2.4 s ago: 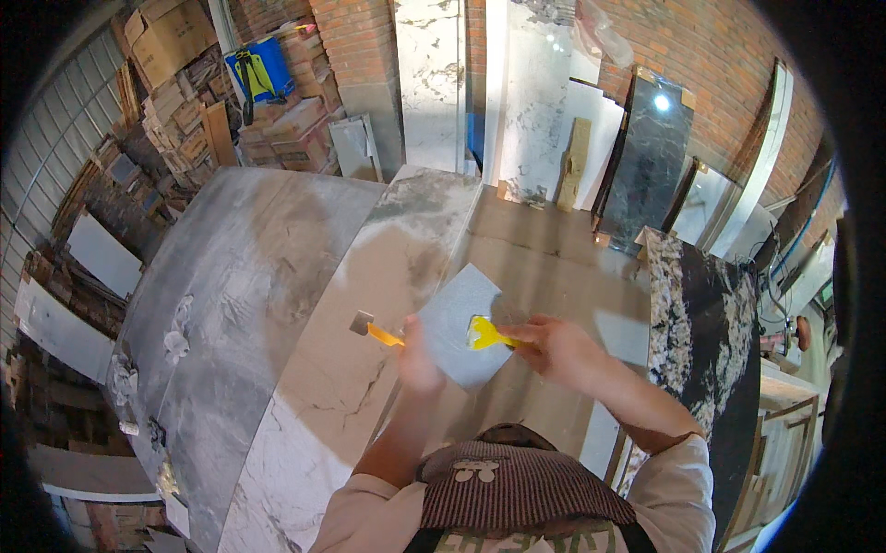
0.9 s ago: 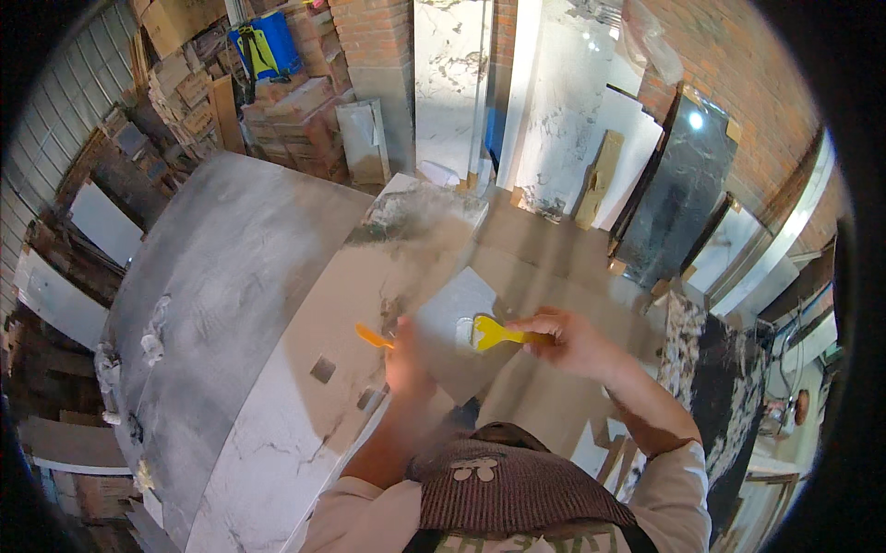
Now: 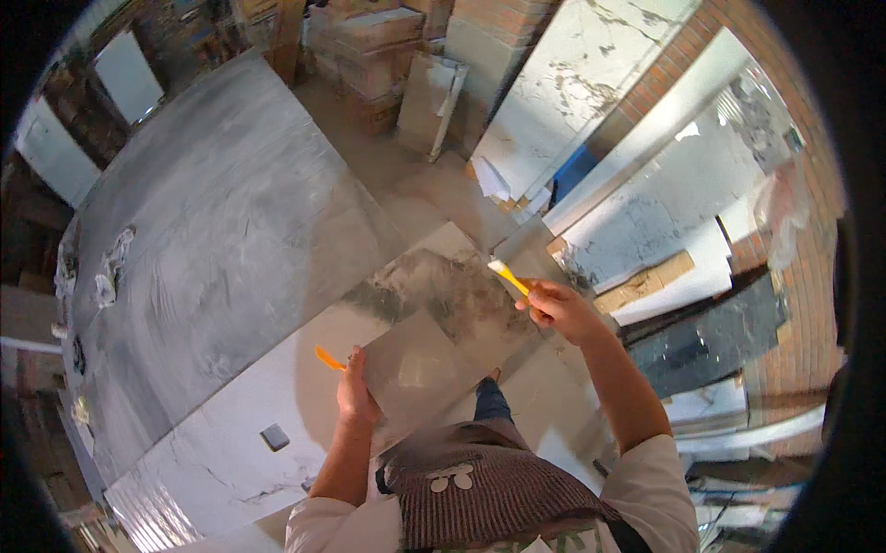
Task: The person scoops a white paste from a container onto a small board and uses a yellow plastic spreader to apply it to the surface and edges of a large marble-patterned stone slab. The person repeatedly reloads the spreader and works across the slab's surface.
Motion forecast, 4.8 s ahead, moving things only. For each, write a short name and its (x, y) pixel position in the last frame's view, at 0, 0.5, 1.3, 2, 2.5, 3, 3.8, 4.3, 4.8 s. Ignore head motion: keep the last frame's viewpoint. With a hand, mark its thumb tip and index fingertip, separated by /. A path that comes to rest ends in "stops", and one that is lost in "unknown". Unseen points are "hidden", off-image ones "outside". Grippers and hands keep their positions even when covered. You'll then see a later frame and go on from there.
square gray mixing board: (418, 371) (418, 374) (406, 396) (389, 398) (380, 392) (361, 382) (401, 360) (419, 347) (424, 338)
yellow plastic spreader: (514, 281) (467, 254) (471, 269) (520, 332) (545, 343) (505, 365) (500, 379) (474, 357) hidden
orange utility knife: (331, 361) (349, 372) (335, 386) (321, 379) (320, 366) (314, 359) (335, 358) (347, 351) (331, 346)
left hand: (356, 350)/(374, 347) (372, 379)/(375, 375) (347, 388)/(359, 379) (334, 379)/(346, 372) (333, 368)/(343, 361) (326, 359)/(336, 353) (354, 357)/(359, 351) (375, 345)/(377, 340) (384, 344)/(383, 329)
right hand: (530, 296)/(516, 285) (482, 267)/(470, 255) (485, 279)/(473, 267) (533, 341)/(521, 327) (552, 357)/(546, 343) (509, 365)/(504, 368) (519, 380)/(510, 371) (499, 363)/(492, 342) (337, 344)/(343, 335)

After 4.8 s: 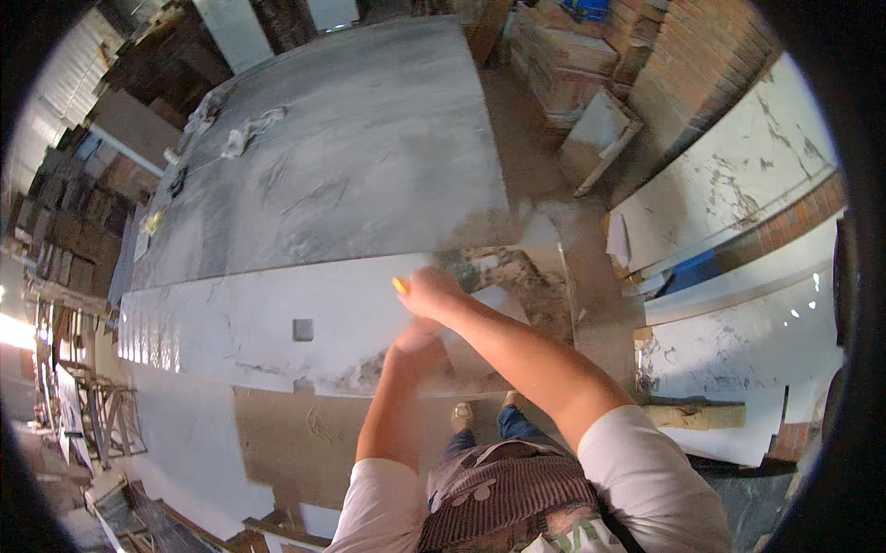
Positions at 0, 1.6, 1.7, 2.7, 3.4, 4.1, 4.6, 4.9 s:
square gray mixing board: (482, 329) (457, 338) (456, 338) (449, 339) (432, 331) (401, 323) (398, 319) (391, 321)
yellow plastic spreader: hidden (476, 367) (475, 367) (464, 368) (445, 360) (407, 352) (402, 351) (396, 350)
orange utility knife: (401, 286) (553, 260) (552, 260) (557, 317) (560, 390) (541, 394) (539, 383) (561, 390)
left hand: (446, 312)/(453, 302) (414, 318)/(431, 319) (413, 318)/(430, 319) (411, 314)/(424, 311) (404, 307)/(412, 302) (380, 299)/(391, 298) (380, 296)/(393, 294) (375, 300)/(385, 297)
right hand: (407, 287)/(417, 284) (560, 274)/(558, 258) (559, 275)/(558, 258) (562, 338)/(561, 316) (563, 420)/(567, 396) (548, 398)/(546, 398) (542, 385)/(542, 387) (563, 398)/(558, 397)

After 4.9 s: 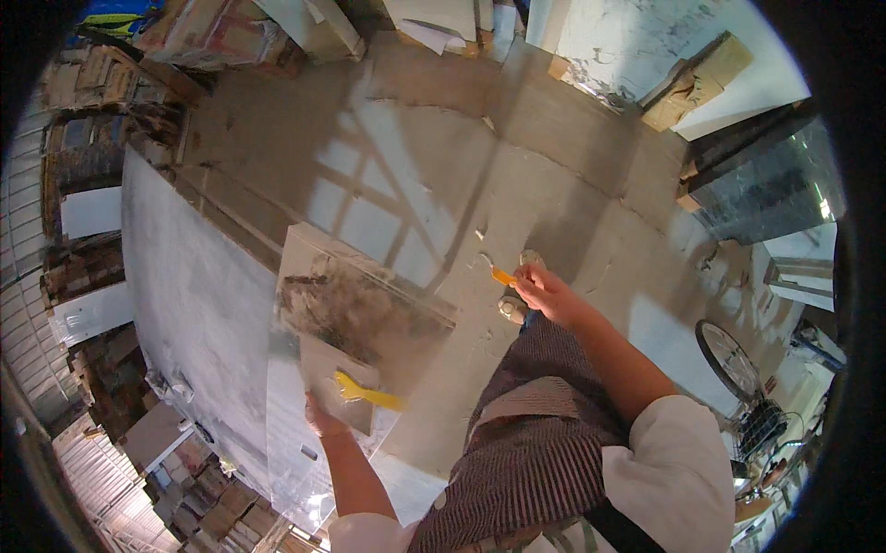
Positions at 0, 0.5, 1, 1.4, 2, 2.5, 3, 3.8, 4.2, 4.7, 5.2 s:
square gray mixing board: (336, 383) (348, 377) (325, 366) (326, 361) (326, 363) (324, 364) (324, 362) (331, 366) (350, 411) (344, 423) (328, 401)
yellow plastic spreader: (364, 393) (376, 400) (353, 385) (351, 380) (351, 382) (348, 383) (347, 382) (362, 378) (369, 444) (363, 455) (436, 394)
orange utility knife: (505, 278) (494, 300) (463, 308) (448, 325) (432, 348) (449, 313) (460, 297) (433, 418) (400, 456) (387, 460) (465, 406)
left hand: (306, 395)/(316, 373) (302, 377)/(318, 353) (285, 370)/(305, 342) (287, 361)/(306, 336) (285, 362)/(307, 340) (286, 365)/(304, 337) (286, 363)/(306, 337) (290, 380)/(306, 344) (309, 419)/(320, 400) (306, 430)/(313, 412) (288, 416)/(300, 393)
right hand: (516, 285)/(512, 286) (511, 319)/(502, 315) (464, 334)/(473, 311) (445, 356)/(453, 330) (421, 377)/(434, 349) (433, 344)/(452, 316) (442, 330)/(463, 299) (427, 439)/(432, 421) (385, 463)/(396, 449) (381, 469)/(383, 458) (446, 414)/(439, 405)

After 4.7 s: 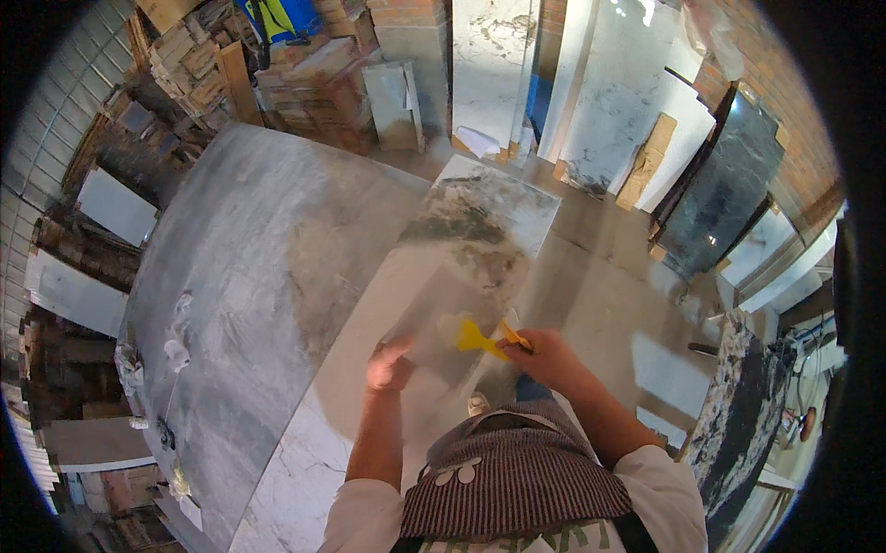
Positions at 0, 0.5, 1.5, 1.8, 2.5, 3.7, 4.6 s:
square gray mixing board: (451, 329) (401, 358) (389, 357) (378, 375) (384, 383) (370, 387) (375, 391)
yellow plastic spreader: (483, 343) (535, 298) (490, 383) (484, 362) (434, 408) (374, 407) (380, 406)
orange utility knife: (514, 336) (560, 304) (517, 392) (506, 375) (462, 422) (525, 266) (481, 345)
left hand: (400, 344)/(411, 325) (352, 364)/(368, 348) (351, 356)/(365, 338) (339, 383)/(355, 363) (344, 400)/(356, 380) (333, 400)/(350, 379) (338, 395)/(352, 375)
right hand: (507, 350)/(502, 348) (546, 313)/(535, 317) (504, 395)/(497, 400) (493, 379)/(484, 384) (452, 425)/(449, 411) (522, 274)/(524, 265) (471, 370)/(483, 350)

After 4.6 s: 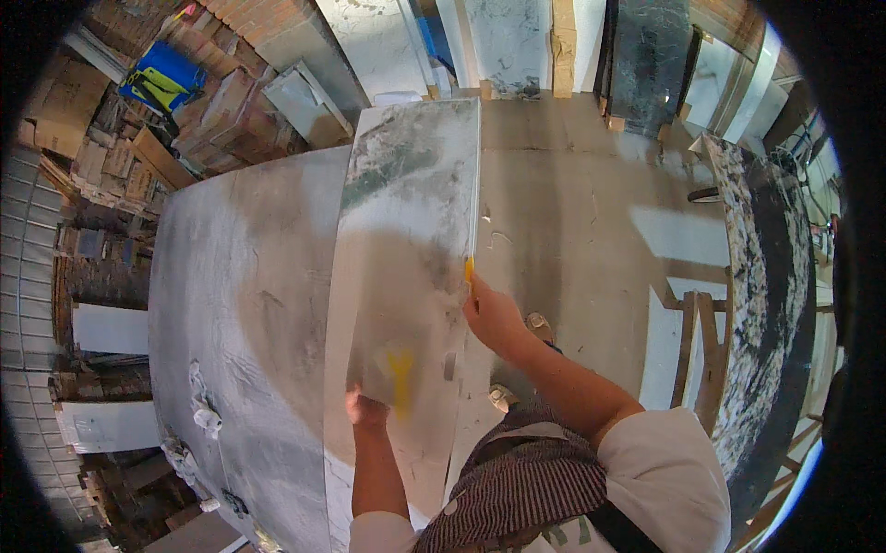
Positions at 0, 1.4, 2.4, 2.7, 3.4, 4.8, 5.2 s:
square gray mixing board: (390, 365) (399, 358) (402, 359) (402, 359) (405, 360) (387, 448) (374, 483)
yellow plastic spreader: (401, 379) (404, 379) (406, 381) (406, 381) (431, 372) (450, 423) (480, 394)
orange utility knife: (469, 271) (474, 328) (477, 324) (470, 326) (514, 403) (485, 427) (508, 408)
left hand: (355, 385)/(362, 360) (352, 380)/(364, 353) (354, 379)/(368, 351) (353, 379)/(368, 350) (383, 402)/(384, 374) (375, 487)/(369, 458) (347, 503)/(352, 479)
right hand: (470, 300)/(474, 275) (488, 321)/(495, 306) (490, 315)/(493, 298) (481, 313)/(483, 295) (490, 417)/(489, 403) (473, 441)/(461, 417) (487, 420)/(487, 393)

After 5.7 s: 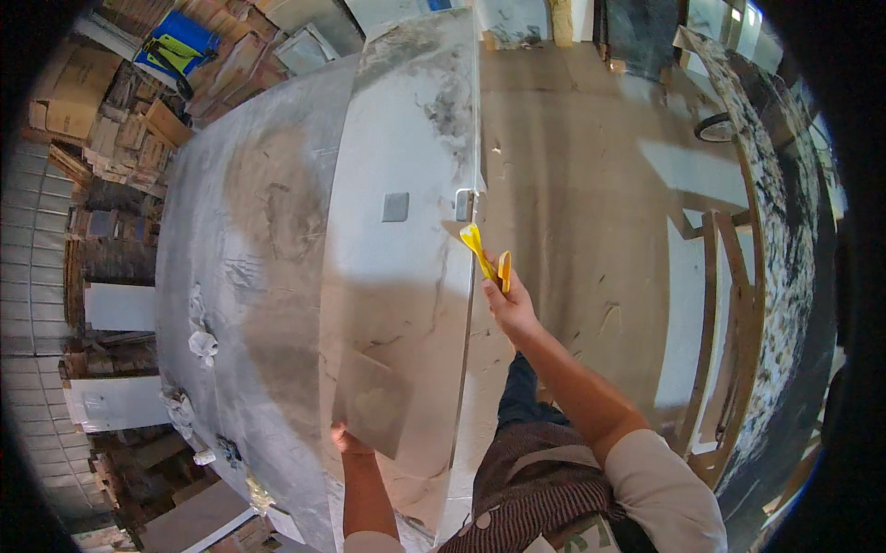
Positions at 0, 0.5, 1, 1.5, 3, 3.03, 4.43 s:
square gray mixing board: (374, 404) (369, 398) (369, 393) (372, 384) (384, 419) (385, 417) (378, 426)
yellow plastic spreader: (479, 252) (485, 335) (471, 344) (492, 408) (402, 440) (400, 441) (393, 466)
orange utility knife: (505, 271) (508, 352) (496, 364) (515, 426) (491, 252) (489, 247) (468, 263)
left hand: (337, 425)/(348, 398) (335, 418)/(348, 391) (335, 413)/(344, 384) (332, 408)/(343, 380) (346, 439)/(358, 415) (346, 439)/(357, 415) (345, 449)/(358, 419)
right hand: (483, 283)/(486, 255) (491, 364)/(491, 338) (477, 375)/(476, 348) (496, 432)/(496, 410) (505, 279)/(502, 257) (502, 273)/(499, 252) (468, 292)/(472, 265)

